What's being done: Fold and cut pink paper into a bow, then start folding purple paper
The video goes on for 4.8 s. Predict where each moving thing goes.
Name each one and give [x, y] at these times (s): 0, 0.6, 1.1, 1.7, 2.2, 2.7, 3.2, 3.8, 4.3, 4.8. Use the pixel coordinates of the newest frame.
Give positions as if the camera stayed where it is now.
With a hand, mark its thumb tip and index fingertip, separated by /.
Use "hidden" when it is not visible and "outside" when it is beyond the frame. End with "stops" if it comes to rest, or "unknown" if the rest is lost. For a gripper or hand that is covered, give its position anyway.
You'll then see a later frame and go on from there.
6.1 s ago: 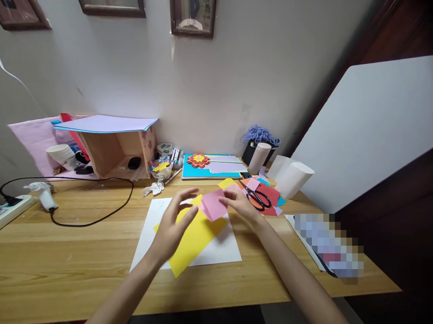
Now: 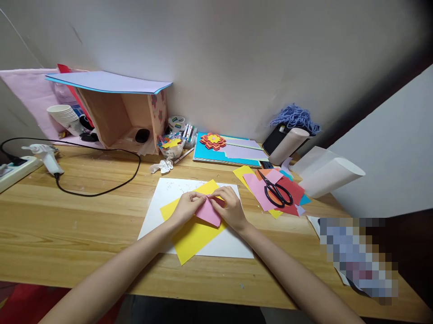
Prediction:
right hand: [213, 199]/[210, 199] [211, 203]/[206, 201] [212, 199]/[212, 203] [211, 203]/[211, 208] [210, 207]/[208, 209] [209, 205]/[207, 208] [209, 202]/[209, 208] [211, 199]/[208, 204] [213, 200]/[213, 201] [220, 196]/[210, 195]

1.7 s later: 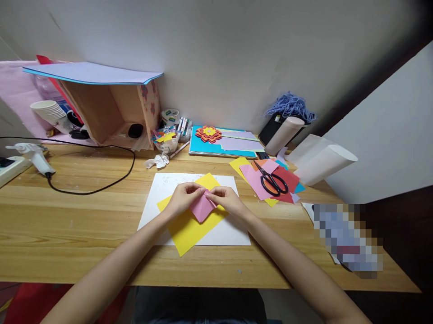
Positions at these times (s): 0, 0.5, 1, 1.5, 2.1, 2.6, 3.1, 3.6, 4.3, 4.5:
small folded pink paper: [202, 207] [200, 206] [201, 204] [200, 203] [200, 200] [210, 204] [208, 200] [203, 190] [199, 183] [200, 182]
left hand: [206, 190]/[207, 192] [205, 189]/[206, 192] [204, 187]/[203, 193] [205, 190]/[204, 193] [201, 184]/[202, 193] [209, 193]/[205, 198] [205, 189]/[203, 194] [199, 181]/[197, 185] [206, 190]/[201, 184] [206, 190]/[203, 185]
right hand: [207, 195]/[208, 200] [207, 199]/[204, 201] [206, 197]/[204, 200] [206, 195]/[206, 201] [207, 191]/[205, 196] [209, 192]/[210, 193] [216, 188]/[206, 188] [212, 199]/[209, 185] [211, 195]/[211, 178] [212, 194]/[211, 187]

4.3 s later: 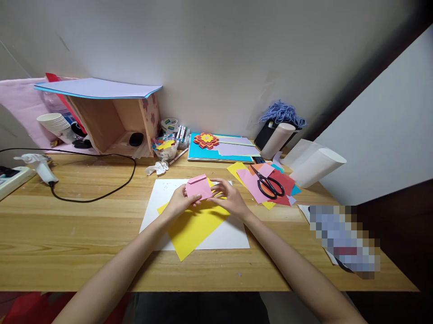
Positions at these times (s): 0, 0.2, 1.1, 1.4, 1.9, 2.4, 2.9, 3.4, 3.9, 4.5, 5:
small folded pink paper: [198, 188] [199, 187] [198, 185] [197, 186] [199, 187] [209, 187] [209, 187] [201, 187] [203, 187] [204, 186] [204, 183]
left hand: [204, 195]/[200, 189] [205, 195]/[202, 190] [204, 193]/[200, 187] [203, 191]/[200, 187] [204, 192]/[199, 185] [200, 188]/[202, 189] [197, 183]/[207, 199] [201, 192]/[202, 196] [204, 198]/[206, 196] [209, 200]/[209, 194] [206, 195]/[206, 191]
right hand: [209, 199]/[210, 183] [211, 198]/[210, 192] [211, 194]/[212, 190] [212, 194]/[211, 192] [212, 191]/[213, 189] [217, 188]/[216, 187] [220, 192]/[216, 193] [213, 201]/[204, 198] [208, 201]/[206, 201] [211, 197]/[211, 197] [211, 192]/[216, 184]

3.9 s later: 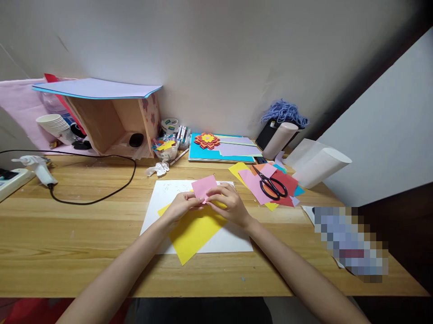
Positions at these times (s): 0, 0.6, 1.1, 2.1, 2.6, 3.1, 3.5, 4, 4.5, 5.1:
small folded pink paper: [204, 188] [206, 187] [206, 184] [204, 187] [206, 189] [206, 188] [210, 187] [208, 188] [206, 186] [210, 208]
left hand: [206, 199]/[208, 198] [211, 202]/[211, 195] [208, 197]/[208, 193] [209, 198]/[207, 195] [211, 201]/[209, 195] [209, 200]/[208, 192] [210, 200]/[203, 194] [207, 200]/[201, 189] [197, 192]/[199, 187] [199, 201]/[201, 205]
right hand: [210, 203]/[208, 203] [213, 198]/[213, 199] [213, 193]/[218, 185] [212, 194]/[211, 195] [210, 200]/[210, 194] [216, 194]/[208, 189] [210, 200]/[209, 193] [213, 198]/[208, 190] [217, 199]/[206, 190] [215, 194]/[212, 186]

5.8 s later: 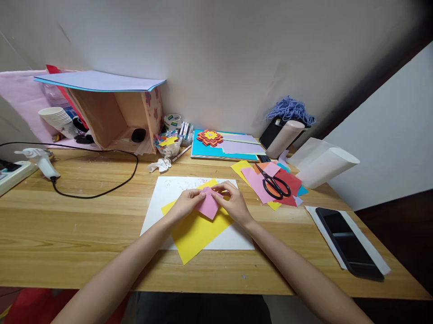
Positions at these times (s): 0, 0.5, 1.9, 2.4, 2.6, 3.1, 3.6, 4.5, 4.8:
left hand: [209, 193]/[210, 199] [209, 193]/[210, 202] [207, 190]/[211, 194] [212, 193]/[213, 204] [212, 195]/[213, 205] [210, 195]/[208, 208] [209, 191]/[200, 204] [209, 189]/[211, 198] [210, 192]/[210, 195]
right hand: [214, 194]/[212, 191] [214, 194]/[214, 192] [215, 192]/[216, 191] [216, 194]/[214, 195] [214, 194]/[214, 195] [213, 199]/[207, 199] [213, 200]/[206, 197] [213, 195]/[215, 196] [212, 195]/[215, 197]

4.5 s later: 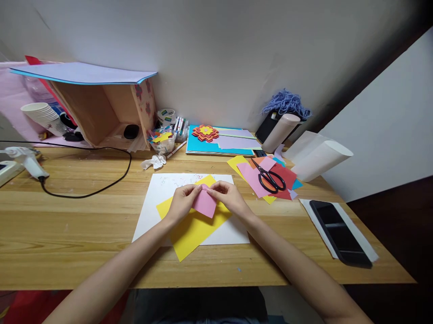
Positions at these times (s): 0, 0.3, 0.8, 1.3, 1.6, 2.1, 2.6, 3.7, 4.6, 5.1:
small folded pink paper: [205, 202] [204, 204] [202, 203] [202, 204] [203, 207] [200, 202] [200, 198] [211, 178] [205, 179] [205, 178]
left hand: [204, 186]/[206, 194] [205, 188]/[205, 191] [204, 187]/[204, 190] [205, 188]/[204, 192] [206, 190]/[205, 192] [202, 187]/[200, 190] [198, 183]/[197, 187] [199, 181]/[205, 187] [208, 193]/[208, 199] [208, 195]/[207, 200]
right hand: [208, 191]/[210, 192] [207, 191]/[210, 193] [207, 193]/[209, 194] [206, 193]/[207, 196] [205, 194]/[209, 197] [206, 194]/[209, 197] [211, 189]/[208, 189] [219, 188]/[213, 189] [209, 194]/[208, 194] [210, 192]/[210, 192]

